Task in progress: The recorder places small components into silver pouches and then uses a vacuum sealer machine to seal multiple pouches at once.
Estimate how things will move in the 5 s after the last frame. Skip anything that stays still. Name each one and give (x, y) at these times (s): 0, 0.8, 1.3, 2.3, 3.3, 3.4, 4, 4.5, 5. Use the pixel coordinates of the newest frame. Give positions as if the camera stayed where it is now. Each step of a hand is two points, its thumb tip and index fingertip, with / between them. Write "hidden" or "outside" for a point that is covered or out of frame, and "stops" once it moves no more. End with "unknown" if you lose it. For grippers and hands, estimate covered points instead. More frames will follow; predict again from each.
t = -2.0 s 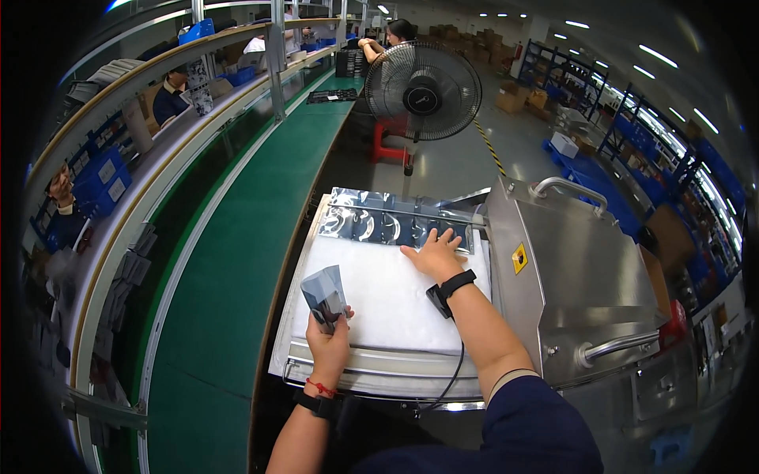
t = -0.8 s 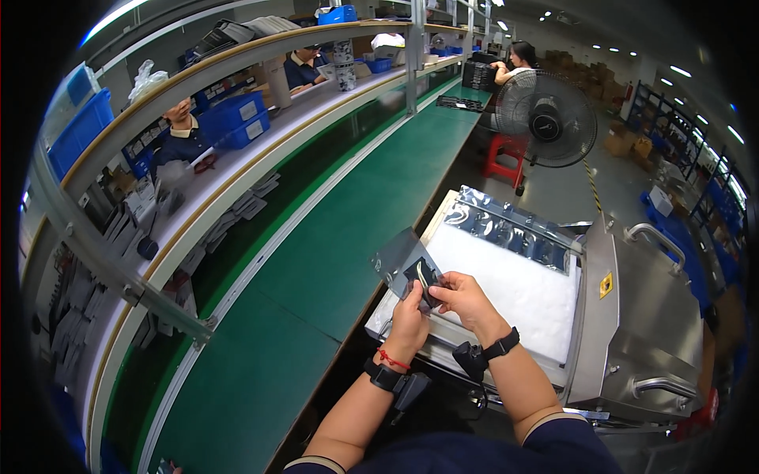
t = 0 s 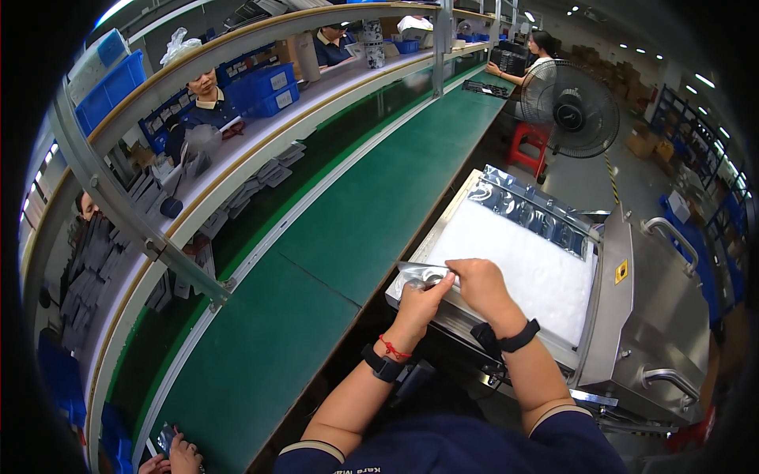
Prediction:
silver anti-static pouch: (423, 276) (441, 268) stops
stack of silver pouches: hidden hidden hidden (197, 389) (208, 394) (212, 392) (219, 389) (218, 387) (248, 369)
left hand: (448, 278)/(449, 276) (436, 306)/(438, 286) (441, 310)/(444, 293) (294, 392)/(288, 385) (212, 406)/(199, 401) (205, 401)/(188, 397) (220, 391)/(207, 388) (219, 377)/(217, 372) (257, 371)/(250, 368)
right hand: (459, 273)/(449, 263) (468, 268)/(453, 269) (474, 265)/(457, 265) (320, 339)/(308, 325) (226, 354)/(225, 349) (224, 355)/(225, 350) (222, 358)/(226, 352) (223, 345)/(202, 331) (269, 334)/(269, 336)

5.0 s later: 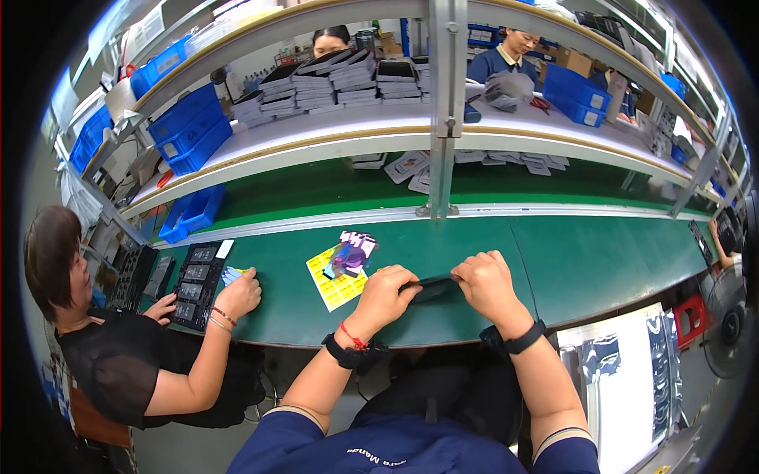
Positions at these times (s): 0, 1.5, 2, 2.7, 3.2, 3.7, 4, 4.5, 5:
stack of silver pouches: (434, 289) (567, 387) (576, 329) (574, 336) (590, 392) (578, 380) (578, 382) (580, 391) (583, 412)
left hand: (419, 292)/(416, 285) (548, 392)/(562, 389) (563, 332)/(570, 329) (561, 336)/(568, 335) (576, 397)/(584, 391) (568, 379)/(574, 377) (566, 383)/(573, 381) (567, 398)/(577, 391) (571, 423)/(580, 411)
right hand: (461, 278)/(459, 279) (566, 391)/(567, 396) (614, 390)/(610, 392) (605, 400)/(601, 411) (591, 390)/(590, 396) (615, 423)/(614, 421) (602, 428)/(599, 436) (602, 431)/(600, 442) (586, 417)/(586, 425)

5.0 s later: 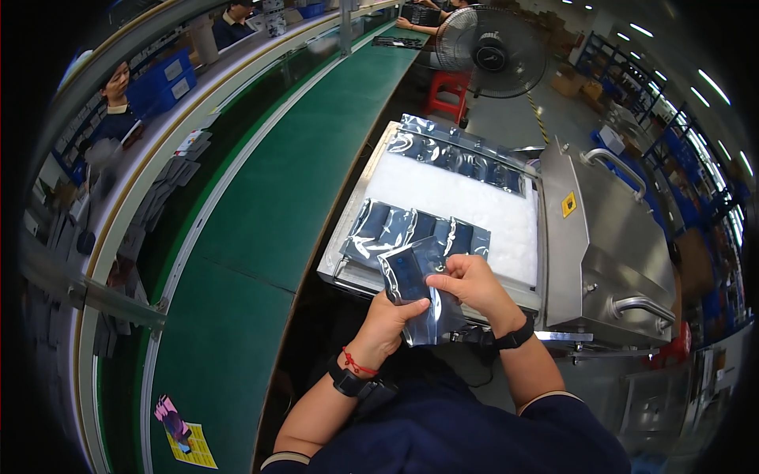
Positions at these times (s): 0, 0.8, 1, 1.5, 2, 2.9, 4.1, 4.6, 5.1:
stack of silver pouches: (420, 290) (408, 294) (411, 294) (490, 269) (515, 268) stops
thin metal clamp bar: (409, 296) (409, 296) (409, 296) (409, 296) (422, 307) (445, 297) (437, 263) stops
left hand: (427, 302)/(423, 281) (410, 297)/(413, 282) (413, 299)/(414, 282) (437, 304)/(435, 271) (382, 294)/(383, 291) (379, 276)/(385, 283) (408, 294)/(405, 255) (400, 293)/(398, 252) (408, 292)/(389, 246)
right hand: (434, 277)/(446, 277) (498, 256)/(504, 260) (502, 258)/(515, 260) (497, 261)/(495, 258) (523, 268)/(538, 258) (398, 287)/(384, 262) (510, 308)/(510, 297) (500, 313)/(505, 283) (461, 322)/(467, 277)

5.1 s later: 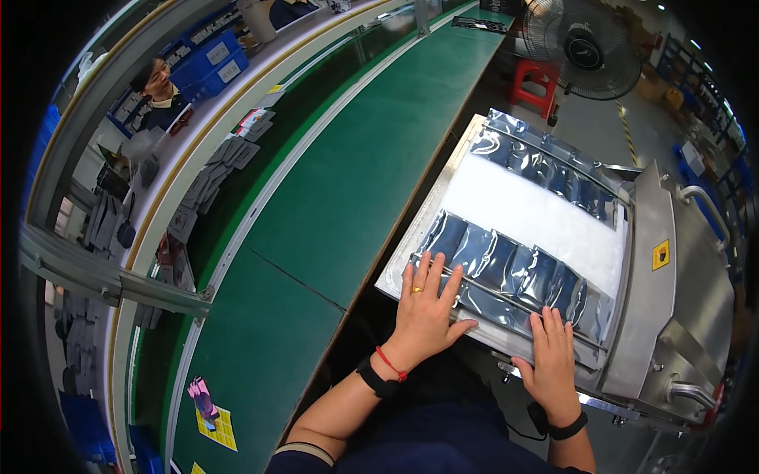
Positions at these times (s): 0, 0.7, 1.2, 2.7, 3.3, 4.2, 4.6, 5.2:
steel vacuum sealer lid: (682, 296) (682, 296) (682, 296) (694, 266) (645, 193) (534, 197) (542, 206) (527, 200)
left hand: (470, 322)/(459, 269) (474, 334)/(475, 277) (479, 344)/(491, 299) (426, 304)/(396, 271) (483, 342)/(478, 306) (526, 290)/(526, 255) (516, 287)/(523, 255) (534, 284)/(534, 249)
right hand: (518, 362)/(537, 317) (525, 365)/(552, 317) (530, 375)/(564, 331) unknown

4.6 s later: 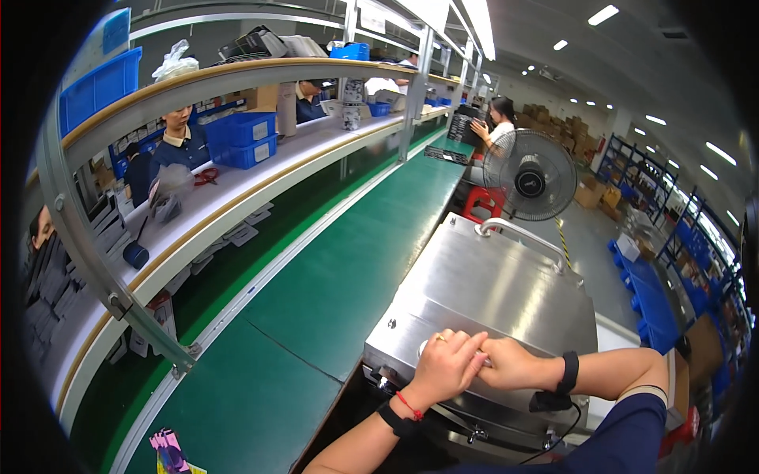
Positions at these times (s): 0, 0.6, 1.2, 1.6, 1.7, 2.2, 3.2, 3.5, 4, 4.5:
left hand: (482, 356)/(486, 334) (496, 351)/(494, 328) (506, 358)/(500, 336) (511, 361)/(504, 337) (512, 362)/(507, 338) (522, 372)/(521, 348) (511, 364)/(513, 337) (520, 351)/(515, 337) (504, 360)/(496, 355) (485, 358)/(482, 339)
right hand: (475, 366)/(482, 362) (489, 366)/(485, 362) (498, 372)/(498, 366) (508, 375)/(506, 368) (513, 375)/(513, 367) (525, 379)/(524, 371) (509, 364)/(512, 356) (512, 362)/(517, 356) (500, 376)/(502, 375) (491, 374)/(499, 346)

